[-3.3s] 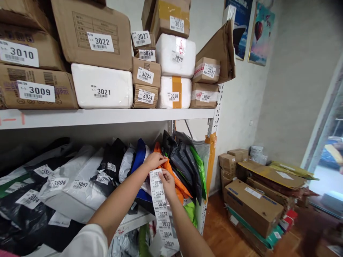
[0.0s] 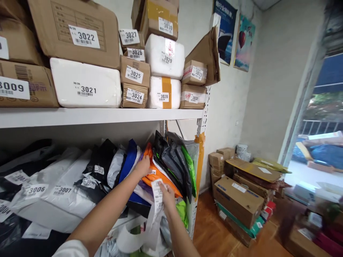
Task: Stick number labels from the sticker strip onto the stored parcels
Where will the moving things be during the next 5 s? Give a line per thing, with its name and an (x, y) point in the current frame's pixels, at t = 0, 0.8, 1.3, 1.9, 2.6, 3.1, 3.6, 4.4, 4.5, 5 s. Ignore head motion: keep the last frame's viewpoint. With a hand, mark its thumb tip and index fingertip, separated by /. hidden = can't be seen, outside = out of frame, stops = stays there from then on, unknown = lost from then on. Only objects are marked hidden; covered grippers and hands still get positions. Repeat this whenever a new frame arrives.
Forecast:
number sticker strip: (156, 207) (159, 191) (159, 196) (168, 204) (173, 186) (161, 187) (158, 189) (167, 183) (170, 184) (163, 187)
orange mailer bag: (160, 175) (151, 171) (151, 171) (162, 173) (169, 167) (167, 164) stops
green and black mailer bag: (163, 158) (163, 158) (163, 158) (163, 158) (163, 158) (163, 158) (163, 158) (161, 155) (163, 158) (158, 153)
white number label 3035: hidden (158, 203) (160, 211) (168, 203) (177, 195) (163, 196) (158, 193) (161, 189) (162, 189) (164, 187)
left hand: (150, 167)/(149, 160) (155, 167)/(153, 170) (157, 165)/(154, 167) (157, 167)/(154, 163) (153, 171)/(157, 170) (158, 163)/(155, 164) (156, 160)/(154, 161) (156, 155)/(158, 156) (157, 157)/(157, 160) (163, 162)/(159, 162)
right hand: (160, 179)/(163, 188) (161, 163)/(162, 165) (157, 166)/(160, 170) (163, 180)/(163, 186) (168, 161)/(170, 166) (159, 165)/(159, 168) (159, 164)/(160, 169) (171, 154)/(167, 156) (176, 153)/(172, 155) (162, 164)/(160, 165)

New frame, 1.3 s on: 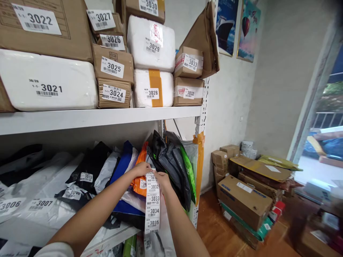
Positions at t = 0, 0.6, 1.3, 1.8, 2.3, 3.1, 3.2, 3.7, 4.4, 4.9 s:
number sticker strip: (153, 206) (161, 216) (168, 195) (155, 195) (152, 198) (160, 192) (164, 192) (156, 196) (163, 198) (170, 192)
orange mailer bag: (140, 178) (152, 183) (153, 181) (143, 184) stops
green and black mailer bag: (158, 156) (158, 156) (158, 156) (158, 156) (158, 156) (155, 160) (156, 163) (152, 157) (159, 166) (160, 176)
white number label 3035: (153, 223) (161, 215) (171, 205) (157, 206) (152, 202) (155, 198) (155, 198) (157, 196) (164, 198) (175, 179)
left hand: (151, 170)/(149, 172) (152, 172)/(149, 168) (146, 177)/(150, 176) (152, 168)/(149, 169) (150, 165)/(149, 165) (150, 158)/(152, 159) (151, 161)/(151, 164) (157, 167)/(154, 167) (158, 168)/(155, 160) (158, 168)/(157, 171)
right hand: (151, 172)/(154, 176) (155, 189)/(157, 195) (162, 167)/(165, 171) (153, 170)/(153, 173) (153, 168)/(155, 174) (165, 159)/(162, 160) (170, 157)/(167, 159) (155, 170)/(154, 170) (163, 179)/(164, 181) (177, 163)/(176, 164)

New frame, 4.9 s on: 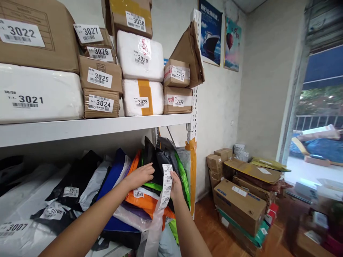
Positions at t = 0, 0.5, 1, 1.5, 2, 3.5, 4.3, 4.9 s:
number sticker strip: (162, 203) (153, 203) (154, 209) (163, 217) (168, 199) (173, 198) (191, 188) (196, 182)
dark grey mailer bag: (164, 158) (164, 158) (164, 158) (164, 158) (172, 162) (165, 168) (170, 167) (165, 171)
white number label 3035: (167, 188) (154, 188) (154, 189) (162, 182) (170, 176) (177, 168) hidden hidden
left hand: (150, 178)/(149, 181) (154, 172)/(152, 170) (150, 171)/(150, 170) (151, 172)/(150, 170) (157, 172)/(154, 175) (167, 158)/(161, 158) (152, 174)/(148, 179) (149, 179)/(146, 178)
right hand: (169, 171)/(169, 173) (155, 175)/(153, 173) (152, 176)/(154, 180) (163, 187)/(166, 196) (171, 166)/(168, 170) (179, 166)/(175, 167) (195, 173)/(191, 178) (189, 173)/(189, 179)

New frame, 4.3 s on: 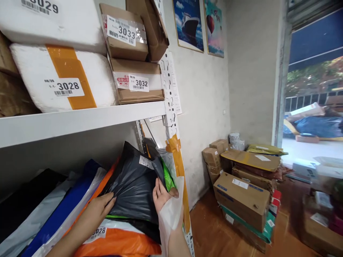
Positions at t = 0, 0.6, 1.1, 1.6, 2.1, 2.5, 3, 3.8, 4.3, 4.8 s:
number sticker strip: (170, 214) (179, 199) (158, 207) (144, 233) (116, 252) outside (132, 246) (129, 252) outside (165, 255)
dark grey mailer bag: (133, 187) (135, 192) (133, 185) (128, 184) (126, 175) (125, 178) (121, 179) (113, 188) stops
white number label 3035: hidden hidden (157, 187) (142, 191) (120, 195) (122, 194) hidden hidden hidden (128, 190)
left hand: (116, 197)/(114, 204) (115, 203)/(115, 201) (116, 195)/(116, 196) (119, 186)/(119, 179) (124, 188)/(123, 190) (124, 187)/(124, 187) (144, 173)/(146, 163) (142, 178)/(142, 175) (149, 177)/(157, 168) (171, 190)/(168, 188)
right hand: (176, 187)/(172, 196) (170, 187)/(171, 195) (161, 189)/(155, 189) (147, 194)/(146, 206) (122, 194)/(129, 204) (119, 213)/(132, 226) (143, 182)/(145, 178) (142, 186)/(144, 190) (169, 215)/(173, 214) (175, 194)/(171, 195)

